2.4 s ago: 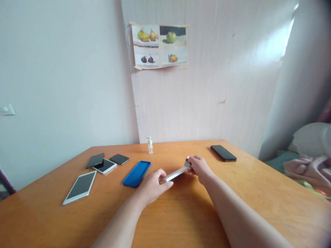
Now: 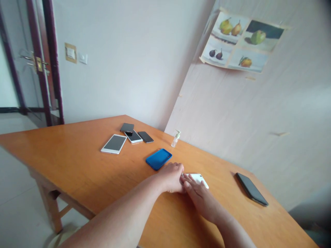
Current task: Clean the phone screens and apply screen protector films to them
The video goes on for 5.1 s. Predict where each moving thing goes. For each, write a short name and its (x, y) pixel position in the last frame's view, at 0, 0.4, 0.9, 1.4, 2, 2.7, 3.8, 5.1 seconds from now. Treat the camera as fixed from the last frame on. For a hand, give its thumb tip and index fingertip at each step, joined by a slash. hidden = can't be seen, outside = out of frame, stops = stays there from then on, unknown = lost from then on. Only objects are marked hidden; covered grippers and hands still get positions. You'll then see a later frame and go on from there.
right hand: (188, 183)/(182, 177) (192, 177)/(188, 172) (192, 180)/(187, 174) (197, 184)/(192, 176) (190, 189)/(184, 178) (202, 189)/(198, 179) (190, 178)/(187, 173) (199, 185)/(198, 179)

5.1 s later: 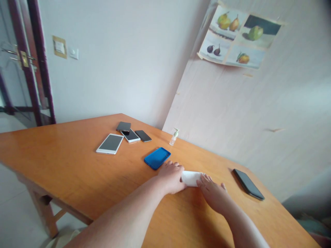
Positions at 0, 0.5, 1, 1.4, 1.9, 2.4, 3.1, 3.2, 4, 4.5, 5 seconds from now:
white smartphone: (192, 179) (193, 179) (193, 179) (193, 178) (192, 177) (190, 175) (193, 175) (192, 176) (193, 176) (193, 175) (194, 172)
left hand: (187, 186)/(182, 176) (186, 187)/(182, 178) (187, 186)/(181, 178) (187, 187)/(182, 177) (183, 184)/(182, 176) (183, 179)/(180, 171) (184, 178)/(181, 171) (183, 178)/(181, 171) (185, 181)/(182, 171) (184, 181)/(185, 169) (183, 176)/(186, 165)
right hand: (198, 184)/(197, 177) (201, 188)/(198, 184) (198, 190)/(194, 185) (200, 187)/(196, 184) (199, 182)/(194, 174) (198, 179)/(191, 171) (195, 177)/(188, 170) (197, 177)/(191, 170) (194, 178)/(189, 172) (199, 174)/(192, 170) (205, 171)/(198, 169)

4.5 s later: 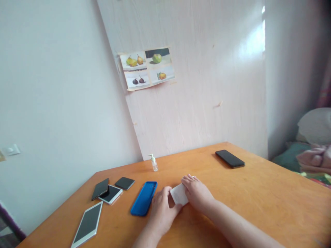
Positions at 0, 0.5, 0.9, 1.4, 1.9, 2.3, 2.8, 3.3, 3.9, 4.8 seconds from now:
left hand: (177, 206)/(174, 192) (174, 201)/(171, 188) (174, 196)/(173, 192) stops
right hand: (187, 188)/(181, 186) (188, 181)/(183, 183) (184, 185)/(180, 187) (183, 186)/(178, 188) (184, 186)/(177, 186) (185, 184)/(180, 179) (187, 181)/(183, 174) (191, 174)/(187, 178) stops

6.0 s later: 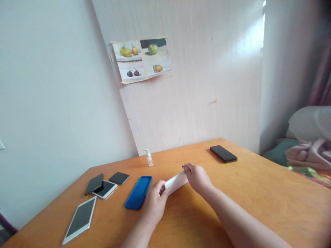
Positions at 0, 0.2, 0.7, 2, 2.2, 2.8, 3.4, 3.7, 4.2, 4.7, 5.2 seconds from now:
small gray cleaning cloth: (185, 169) (168, 183) (187, 167) (190, 174) (189, 169) (185, 168) (177, 173) (169, 179) (167, 181) (172, 180) (181, 175)
right hand: (185, 169)/(181, 172) (172, 181)/(169, 184) (189, 168)/(187, 174) (192, 174)/(191, 179) (191, 173)/(190, 177) (188, 168)/(184, 171) (179, 174)/(174, 174) (174, 180)/(167, 180) (171, 181)/(167, 184) (176, 182)/(173, 181) (185, 176)/(184, 175)

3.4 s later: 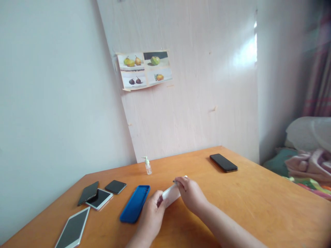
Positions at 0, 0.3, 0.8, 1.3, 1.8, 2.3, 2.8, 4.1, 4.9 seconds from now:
white smartphone: (173, 193) (176, 189) (176, 188) (174, 189) (171, 191) (171, 194) (171, 195) (176, 199) (177, 200)
small gray cleaning cloth: (176, 183) (169, 189) (166, 191) (171, 190) (181, 184) (181, 185) (181, 186) (183, 188) hidden
left hand: (167, 199)/(167, 202) (168, 198)/(168, 201) (168, 199)/(168, 201) (167, 198)/(166, 201) (166, 199)/(164, 201) (166, 200)/(163, 196) (168, 210)/(164, 202) (174, 214)/(168, 202) (171, 215)/(167, 198)
right hand: (179, 184)/(173, 183) (174, 190)/(167, 189) (170, 191)/(166, 194) (176, 193)/(172, 191) (185, 186)/(184, 185) (185, 188)/(184, 187) (186, 188)/(184, 187) (186, 187)/(182, 188) (180, 194)/(179, 191)

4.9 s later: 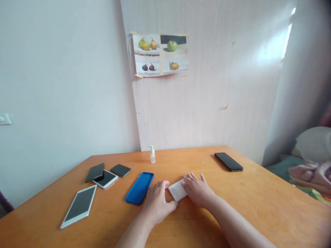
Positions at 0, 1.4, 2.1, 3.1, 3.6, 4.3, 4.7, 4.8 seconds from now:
small gray cleaning cloth: hidden (172, 183) (183, 175) (182, 185) (181, 193) (178, 193) (179, 189) (186, 180)
left hand: (173, 202)/(170, 187) (175, 199)/(172, 184) (176, 201)/(170, 181) (177, 203)/(172, 185) (176, 195)/(174, 184) (176, 190)/(178, 193) (175, 189)/(177, 190) (175, 192)/(174, 187)
right hand: (183, 185)/(182, 182) (177, 194)/(173, 189) (184, 186)/(183, 180) (190, 194)/(182, 193) (182, 185)/(180, 185) (177, 185)/(179, 187) (179, 183)/(177, 182) (184, 177)/(183, 176)

